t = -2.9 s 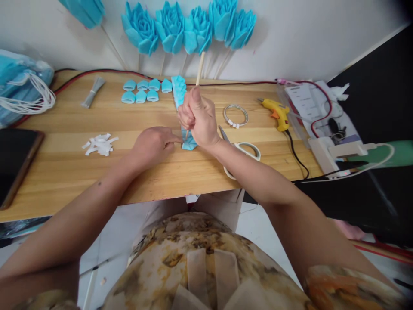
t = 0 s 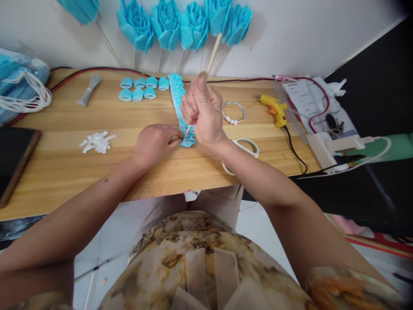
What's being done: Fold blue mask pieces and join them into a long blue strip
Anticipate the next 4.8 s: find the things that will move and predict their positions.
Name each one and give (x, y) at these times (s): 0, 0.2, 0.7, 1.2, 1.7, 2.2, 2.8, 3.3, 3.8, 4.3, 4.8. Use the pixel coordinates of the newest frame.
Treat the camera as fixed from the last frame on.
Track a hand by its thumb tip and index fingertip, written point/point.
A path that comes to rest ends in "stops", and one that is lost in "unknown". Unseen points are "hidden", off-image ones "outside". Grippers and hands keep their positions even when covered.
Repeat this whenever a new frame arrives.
thin wooden stick: (204, 84) (206, 85) (201, 93) (206, 91) (218, 73) (203, 95) (200, 92) (213, 85) (210, 92) (231, 90) (270, 117)
right hand: (201, 71)/(195, 113) (206, 62)/(199, 108) (203, 80)/(195, 114) (210, 67)/(199, 110) (210, 63)/(201, 108) (204, 84)/(195, 119) (201, 74)/(196, 112) (209, 68)/(200, 112) (204, 73)/(200, 115) (226, 64)/(213, 113) (263, 119)/(263, 113)

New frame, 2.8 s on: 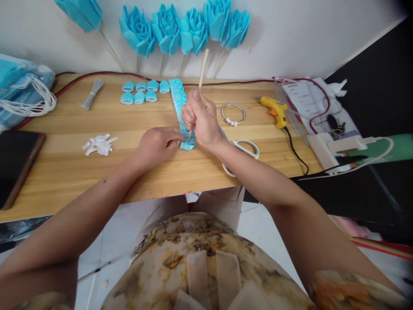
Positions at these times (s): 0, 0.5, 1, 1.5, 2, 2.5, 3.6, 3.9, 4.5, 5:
thin wooden stick: (199, 95) (211, 87) (209, 93) (226, 91) (269, 118) hidden (253, 126) stops
folded blue mask petal: (164, 86) (164, 86) (164, 86) (164, 86) (164, 86) (164, 86) (167, 113) (176, 129) (172, 123) (176, 111)
left hand: (173, 139)/(184, 142) (177, 142)/(181, 146) (177, 143)/(180, 146) (177, 143)/(180, 146) (180, 141)/(182, 144) (177, 136)/(178, 140) (165, 110)/(163, 124) (178, 127)/(168, 136) (177, 127)/(167, 134) (164, 115)/(161, 119)
right hand: (201, 76)/(196, 114) (208, 70)/(200, 113) (203, 76)/(200, 116) (224, 67)/(213, 114) (264, 120)/(263, 114) (211, 97)/(203, 88) (174, 122)/(174, 124) (177, 115)/(177, 121) (180, 122)/(183, 127) (185, 116)/(188, 123)

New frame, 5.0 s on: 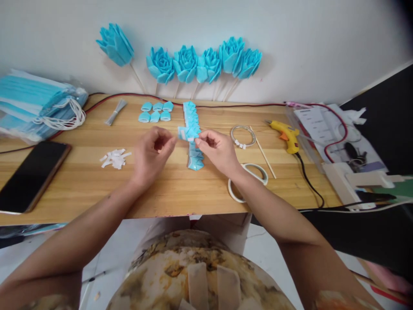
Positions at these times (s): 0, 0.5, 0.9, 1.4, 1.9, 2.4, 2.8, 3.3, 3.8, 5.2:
folded blue mask petal: (187, 133) (189, 138) (188, 139) (189, 140) (189, 140) (184, 139) (185, 144) (182, 141) (188, 136) (189, 144)
left hand: (175, 139)/(172, 142) (185, 147)/(185, 149) (184, 149)/(186, 152) (185, 151)/(186, 153) (182, 150)/(184, 154) (191, 146)/(185, 146) (192, 151)/(188, 151) (188, 147)/(184, 149) (186, 147)/(184, 148) (184, 149)/(185, 152)
right hand: (195, 140)/(197, 145) (190, 147)/(194, 151) (192, 148)/(192, 152) (192, 149)/(193, 153) (191, 149)/(194, 153) (191, 146)/(194, 149) (189, 151)/(194, 154) (189, 148)/(192, 151) (192, 147)/(195, 151) (192, 151)/(195, 154)

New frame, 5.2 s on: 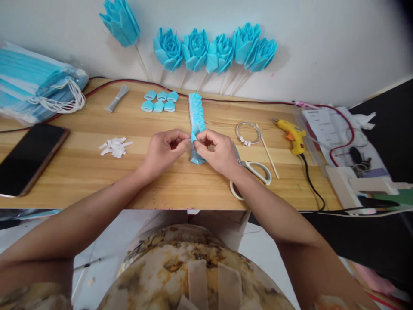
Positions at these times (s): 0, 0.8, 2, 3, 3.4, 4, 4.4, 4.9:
folded blue mask petal: (194, 137) (195, 125) (193, 134) (199, 136) (198, 136) (197, 135) (198, 136) (194, 137)
left hand: (189, 142)/(189, 145) (120, 139)/(115, 140) (194, 120)/(187, 128) (197, 133)/(197, 135) (196, 132)/(192, 135) (201, 134)/(190, 137) (198, 135)/(191, 139) (193, 132)/(186, 137)
right hand: (196, 143)/(200, 147) (201, 134)/(204, 138) stops

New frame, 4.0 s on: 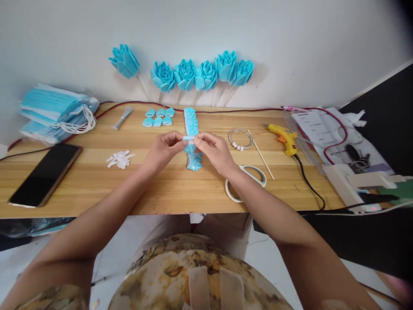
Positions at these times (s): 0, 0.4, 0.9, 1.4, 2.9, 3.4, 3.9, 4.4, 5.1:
left hand: (192, 142)/(184, 146) (190, 144)/(184, 147) (186, 141)/(181, 146) (187, 142)/(188, 145) (185, 147)/(187, 149) (187, 146)/(188, 149) (186, 144)/(187, 148) (141, 121)/(142, 127) (122, 150)/(123, 145)

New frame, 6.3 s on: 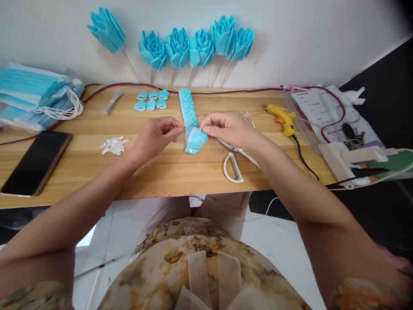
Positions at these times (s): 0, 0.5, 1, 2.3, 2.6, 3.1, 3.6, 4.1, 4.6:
thin wooden stick: (249, 118) (249, 118) (249, 118) (249, 118) (249, 118) (249, 118) (259, 134) (317, 88) (222, 105)
folded blue mask petal: (197, 138) (196, 156) stops
left hand: (181, 129)/(181, 134) (184, 148)/(186, 155) (193, 151)/(190, 153) (188, 148)/(185, 153) (186, 147)/(183, 153) (184, 147)/(189, 153) (184, 149)/(188, 154) (187, 151)/(189, 153) (182, 151)/(192, 155)
right hand: (199, 130)/(201, 134) (204, 153)/(202, 156) (200, 151)/(200, 153) (203, 152)/(204, 155) (204, 152)/(204, 155) (202, 152)/(203, 155) (257, 128)/(255, 126) (284, 104)/(291, 95) (231, 83)/(215, 125)

